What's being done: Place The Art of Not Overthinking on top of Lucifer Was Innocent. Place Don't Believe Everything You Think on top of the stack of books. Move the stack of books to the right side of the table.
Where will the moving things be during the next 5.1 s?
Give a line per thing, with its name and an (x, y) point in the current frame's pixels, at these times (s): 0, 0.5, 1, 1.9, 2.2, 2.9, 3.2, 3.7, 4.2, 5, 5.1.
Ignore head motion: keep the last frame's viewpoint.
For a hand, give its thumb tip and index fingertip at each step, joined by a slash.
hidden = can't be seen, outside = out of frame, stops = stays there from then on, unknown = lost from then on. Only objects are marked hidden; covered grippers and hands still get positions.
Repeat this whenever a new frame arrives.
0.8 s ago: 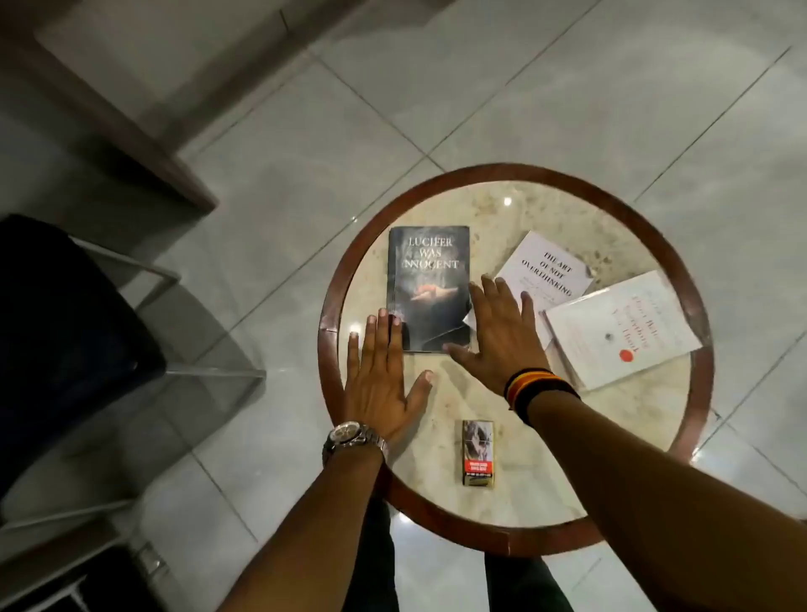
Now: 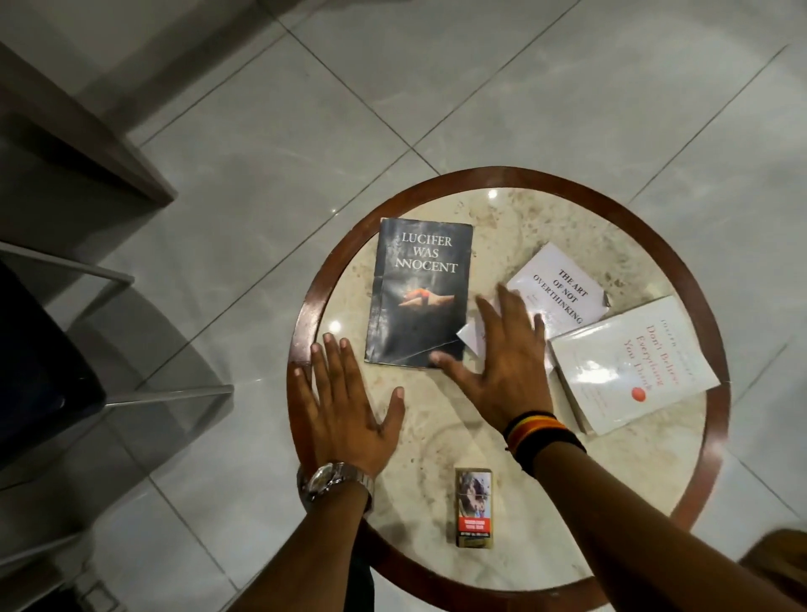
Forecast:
black book, Lucifer Was Innocent: (420, 291) (420, 291) (420, 291) (420, 291) (420, 291) (420, 291) (420, 291) (420, 291) (420, 291) (461, 253) (468, 247)
pale lilac book, The Art of Not Overthinking: (540, 310) (532, 312) (530, 278) (420, 294) (417, 298) (417, 298) (417, 298) (417, 298) hidden hidden hidden
white book, Don't Believe Everything You Think: (634, 363) (634, 363) (634, 363) (634, 363) (634, 363) (571, 314) (562, 308) (457, 268) (423, 299) (431, 301) (443, 305)
left hand: (394, 387)/(338, 341) (390, 388)/(338, 342) (388, 386)/(340, 341) (388, 385)/(340, 339) (387, 386)/(341, 341) (379, 387)/(336, 341) (381, 386)/(336, 341) (383, 387)/(338, 342) (383, 385)/(341, 340) (410, 282)/(385, 293) (427, 291)/(417, 298)
right hand: (433, 352)/(481, 296) (476, 367)/(529, 300) (491, 308)/(514, 269) (425, 322)/(458, 275) (496, 322)/(513, 276) (554, 360)/(633, 321) (554, 329)/(582, 335) (472, 303)/(470, 304) (444, 317)/(464, 311) (448, 287)/(451, 304) (457, 292)/(461, 302)

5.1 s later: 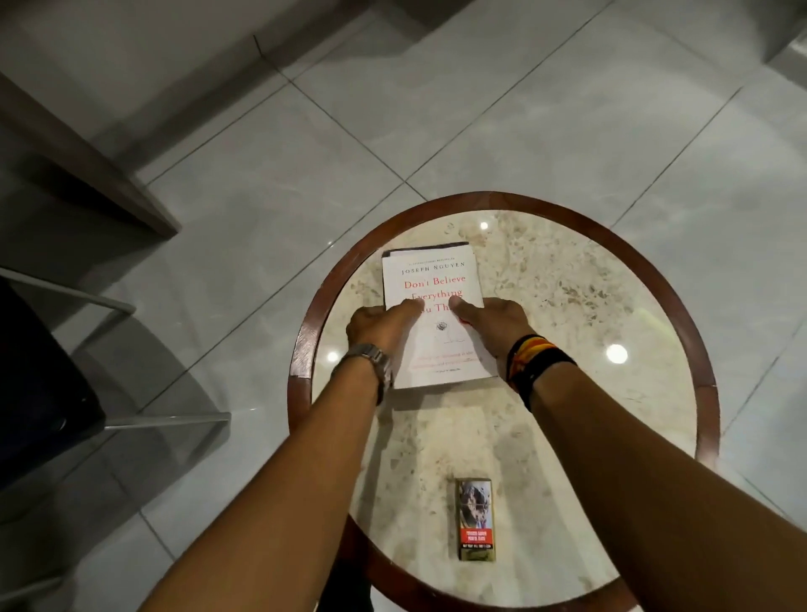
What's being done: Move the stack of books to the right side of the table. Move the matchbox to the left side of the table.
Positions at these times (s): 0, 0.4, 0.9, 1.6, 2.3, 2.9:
black book, Lucifer Was Innocent: (460, 259) (492, 228) (487, 242) hidden hidden (599, 322)
white book, Don't Believe Everything You Think: (438, 315) (492, 286) (489, 304) (611, 322) (633, 326) (613, 327)
left hand: (422, 303)/(413, 311) (476, 280)/(431, 237) (456, 292)/(425, 266) (583, 318)/(536, 281) (489, 336)/(460, 305) (371, 391)/(351, 350)
right hand: (451, 302)/(455, 312) (507, 288)/(524, 260) (518, 296)/(525, 277) (633, 304)/(650, 315) (655, 332)/(674, 309) (446, 539)/(486, 527)

